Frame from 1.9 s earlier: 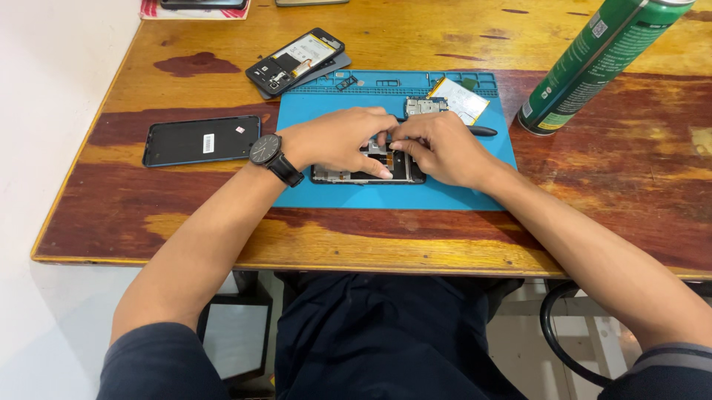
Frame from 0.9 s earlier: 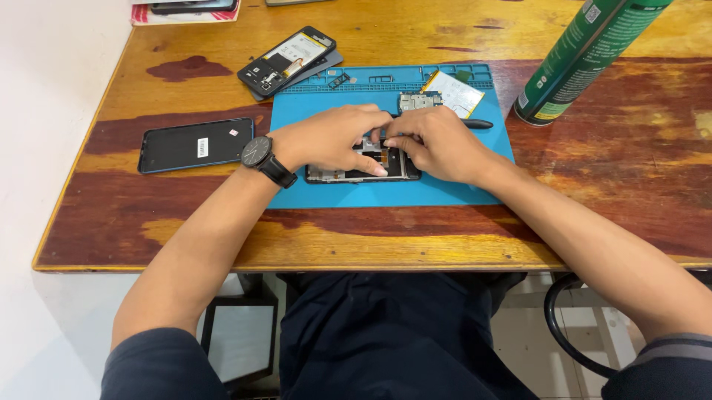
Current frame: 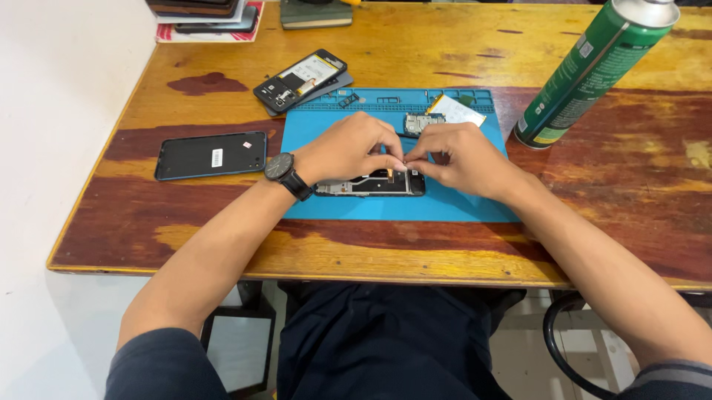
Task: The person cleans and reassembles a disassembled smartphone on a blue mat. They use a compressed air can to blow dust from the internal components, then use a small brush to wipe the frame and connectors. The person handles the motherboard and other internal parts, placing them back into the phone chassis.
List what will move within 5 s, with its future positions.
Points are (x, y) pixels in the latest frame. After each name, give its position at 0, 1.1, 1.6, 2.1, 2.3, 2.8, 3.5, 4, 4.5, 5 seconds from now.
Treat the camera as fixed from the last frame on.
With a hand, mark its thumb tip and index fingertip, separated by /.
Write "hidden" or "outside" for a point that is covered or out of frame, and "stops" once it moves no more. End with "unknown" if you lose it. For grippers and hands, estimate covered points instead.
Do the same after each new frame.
green spray can with red straw: (590, 76) (584, 70) (560, 140) (521, 143) (522, 144) (522, 144) (519, 152) (520, 153) (523, 152) (549, 141)
left hand: (404, 173)/(398, 163) (397, 144)/(391, 142) (392, 149)/(388, 147) (387, 153)/(389, 150) stops
right hand: (415, 170)/(407, 160) (584, 51)/outside (528, 130)/(531, 67) (491, 157)/(473, 108) (492, 155)/(476, 109) (489, 159)/(477, 109) (489, 169)/(472, 124) (487, 167)/(472, 124) (491, 166)/(476, 123) (512, 156)/(507, 98)

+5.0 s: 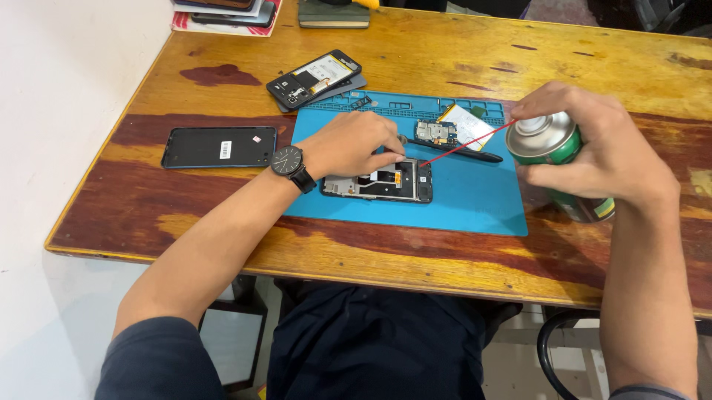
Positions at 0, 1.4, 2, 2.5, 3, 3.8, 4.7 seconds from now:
green spray can with red straw: (562, 159) (578, 160) (610, 102) (610, 97) (605, 92) (614, 100) (614, 100)
small black-handled brush: (452, 149) (452, 149) (452, 149) (452, 149) (452, 149) (441, 155) (448, 184)
left hand: (398, 160)/(397, 158) (399, 160)/(398, 159) (399, 161)/(398, 160) (399, 162)/(399, 160) (398, 146)/(395, 143) (380, 139)/(378, 137) (387, 150)/(382, 143)
right hand: (524, 170)/(525, 113) (545, 158)/(544, 103) (614, 85)/(661, 40) (633, 69)/outside (623, 69)/(708, 23) (449, 163)/(453, 148) (442, 182)/(460, 180)

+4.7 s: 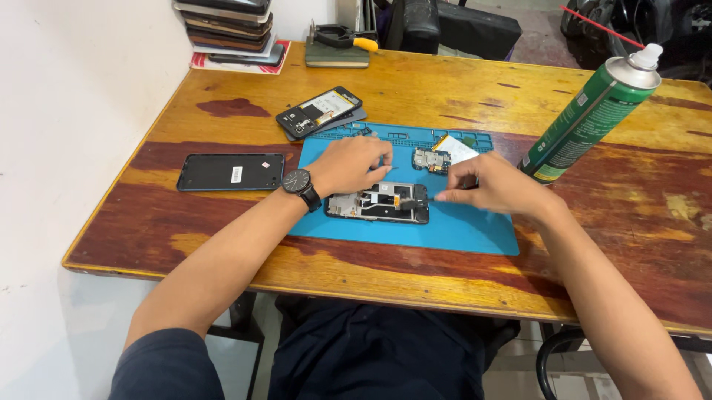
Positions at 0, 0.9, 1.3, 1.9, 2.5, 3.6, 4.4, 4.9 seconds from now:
small black-handled brush: (443, 200) (425, 208) (402, 210) (408, 207) (434, 210) (436, 189) (436, 195) (434, 188)
right hand: (438, 199)/(455, 197) (421, 212)/(449, 208) (397, 215)/(422, 213) (406, 213)/(433, 210) (433, 213)/(465, 204) (433, 172)/(451, 184) (440, 184)/(457, 188) (437, 172)/(460, 175)

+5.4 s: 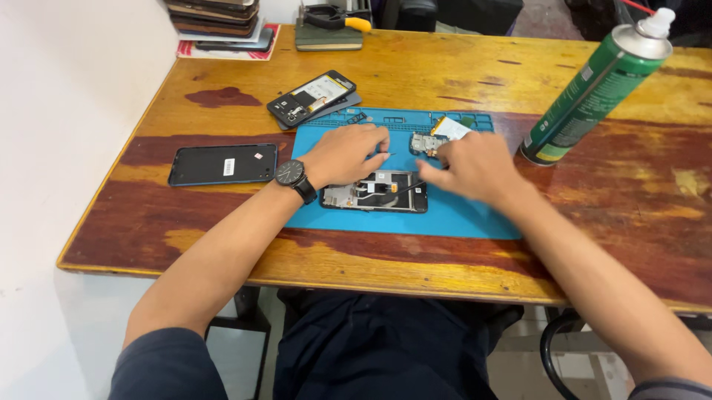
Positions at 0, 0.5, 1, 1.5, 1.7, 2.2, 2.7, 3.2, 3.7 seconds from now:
small black-handled brush: (416, 184) (411, 185) (412, 185) (413, 186) (434, 167) (428, 181) stops
right hand: (419, 166)/(454, 170) (415, 167)/(446, 171) (417, 166)/(443, 170) (418, 170)/(447, 176) (438, 151)/(463, 159) (434, 164)/(461, 169) (430, 158)/(457, 163) stops

